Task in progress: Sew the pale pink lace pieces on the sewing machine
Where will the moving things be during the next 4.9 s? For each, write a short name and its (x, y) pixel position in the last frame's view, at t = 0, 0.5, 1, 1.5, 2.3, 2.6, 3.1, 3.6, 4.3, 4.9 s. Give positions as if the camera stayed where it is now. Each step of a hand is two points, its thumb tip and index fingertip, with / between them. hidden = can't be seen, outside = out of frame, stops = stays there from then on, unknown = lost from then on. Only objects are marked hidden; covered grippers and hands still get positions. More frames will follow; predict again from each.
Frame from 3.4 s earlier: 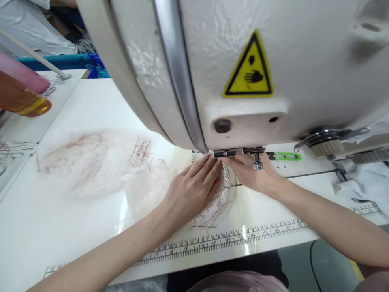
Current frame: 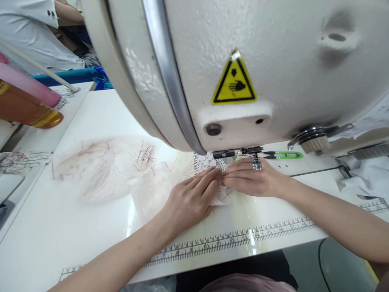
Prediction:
pale pink lace piece: (210, 174) (210, 172) (207, 171) (206, 168) (213, 169) (215, 169) (212, 166) (208, 163) stops
left hand: (213, 191)/(223, 183) (216, 189)/(226, 177) (207, 185)/(212, 183) (202, 181)/(211, 171) (213, 180)/(219, 165) (214, 180)/(221, 166) (215, 176)/(220, 163) (207, 173)/(214, 171) (203, 176)/(217, 162) (207, 176)/(214, 162)
right hand: (230, 180)/(226, 183) (233, 174)/(227, 177) (223, 181)/(217, 183) (223, 176)/(216, 179) (235, 166)/(224, 169) (231, 169)/(223, 166) (232, 165)/(223, 165) (228, 168)/(216, 171) (223, 172)/(216, 179) (225, 171)/(216, 178)

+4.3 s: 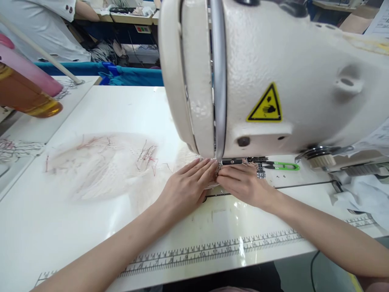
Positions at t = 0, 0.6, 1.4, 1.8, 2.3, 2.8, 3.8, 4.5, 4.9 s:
pale pink lace piece: (208, 169) (210, 169) (214, 171) (216, 169) (207, 165) (211, 164) (203, 161) (204, 160) (202, 157)
left hand: (205, 180)/(220, 167) (209, 181)/(217, 167) (215, 182)/(219, 166) (218, 181)/(221, 166) (215, 185)/(225, 172) (209, 181)/(217, 169) (209, 180)/(217, 166) (218, 179)/(219, 166) (220, 178)/(217, 164)
right hand: (225, 177)/(217, 184) (226, 177)/(217, 184) (233, 176)/(224, 175) (233, 171)/(222, 169) (235, 171)/(224, 170) (226, 175)/(217, 179) (233, 174)/(217, 176) (240, 170)/(222, 166) (232, 164)/(221, 164)

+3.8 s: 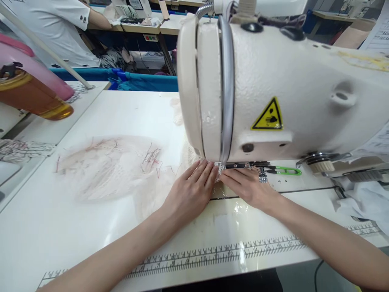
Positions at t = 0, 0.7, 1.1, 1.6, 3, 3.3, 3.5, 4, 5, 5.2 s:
pale pink lace piece: (154, 189) (154, 189) (154, 189) (154, 189) (154, 189) (154, 189) (154, 189) (210, 232) (215, 201) (214, 202)
left hand: (212, 183)/(220, 170) (221, 183)/(222, 169) (223, 181)/(220, 167) (222, 184)/(222, 170) (219, 176)/(214, 168) (200, 143)/(200, 150) (187, 193)/(175, 191) (180, 217)/(183, 226) (221, 190)/(226, 171) (219, 187)/(225, 170)
right hand: (236, 177)/(219, 179) (242, 173)/(225, 169) (235, 168)/(223, 167) (227, 185)/(225, 173) (236, 172)/(231, 169) (234, 173)/(231, 167) (235, 172)/(234, 168) (236, 172)/(232, 170) (238, 173)/(231, 177) (233, 172)/(229, 177)

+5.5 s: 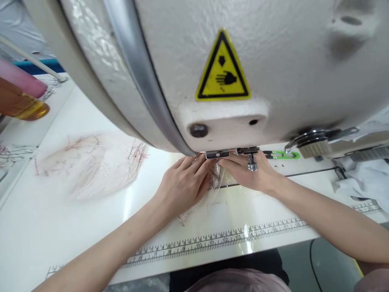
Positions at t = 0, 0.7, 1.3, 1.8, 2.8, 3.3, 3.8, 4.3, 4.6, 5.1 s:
pale pink lace piece: (208, 188) (208, 183) (199, 177) (202, 171) (207, 176) (204, 176) (207, 175) (210, 171) (203, 166) (202, 167)
left hand: (209, 174)/(215, 157) (208, 174)/(214, 156) (191, 224)/(198, 212) (199, 183)/(202, 179) (202, 179)/(217, 164) (195, 179)/(213, 162) (203, 178)/(214, 160) (210, 177)/(217, 162) (207, 175)/(217, 162) (194, 175)/(210, 164)
right hand: (224, 159)/(220, 162) (226, 160)/(219, 164) (238, 166)/(222, 169) (224, 172)/(223, 176) (222, 173)/(212, 180) (217, 174)/(210, 180) (227, 168)/(217, 172) (229, 166)/(220, 169) (228, 168)/(218, 169) (220, 171)/(210, 174)

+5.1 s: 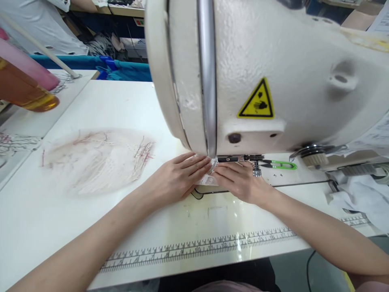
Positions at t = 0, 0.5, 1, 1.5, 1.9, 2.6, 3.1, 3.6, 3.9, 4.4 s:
pale pink lace piece: (207, 170) (206, 170) (208, 169) (210, 168) (208, 165) (205, 162) (206, 165) (203, 167) (204, 170) (203, 174)
left hand: (199, 177)/(214, 168) (200, 175)/(211, 165) (207, 179)/(211, 165) (211, 180)/(214, 166) (211, 177)/(214, 164) (207, 176)/(214, 172) (201, 174)/(209, 169) (206, 182)/(204, 187) (210, 190)/(219, 170) (203, 187)/(216, 169)
right hand: (223, 175)/(214, 178) (225, 174)/(216, 179) (230, 173)/(219, 177) (238, 171)/(222, 169) (234, 168)/(224, 165) (232, 167)/(221, 170) (227, 171)/(219, 175) (215, 187)/(213, 194) (215, 192)/(213, 196) (212, 194)/(212, 196)

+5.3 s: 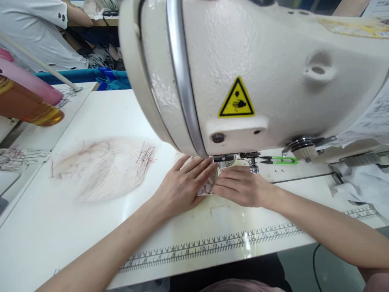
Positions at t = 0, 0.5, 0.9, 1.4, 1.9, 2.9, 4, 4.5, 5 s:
pale pink lace piece: (204, 174) (206, 176) (207, 178) (202, 168) (203, 166) (200, 161) (198, 160) stops
left hand: (209, 187)/(219, 165) (212, 186)/(219, 165) (213, 186)/(220, 165) (209, 185)/(216, 176) (206, 177)/(210, 171) (208, 177)/(215, 164) (208, 177)/(217, 162) (205, 176)/(213, 165) (206, 175)/(212, 162)
right hand: (221, 186)/(216, 192) (231, 173)/(224, 180) (237, 170)/(225, 173) (228, 175)/(219, 180) (225, 174)/(215, 181) (228, 168)/(215, 163) (221, 176)/(218, 167) (224, 178)/(219, 163) (225, 180)/(218, 162)

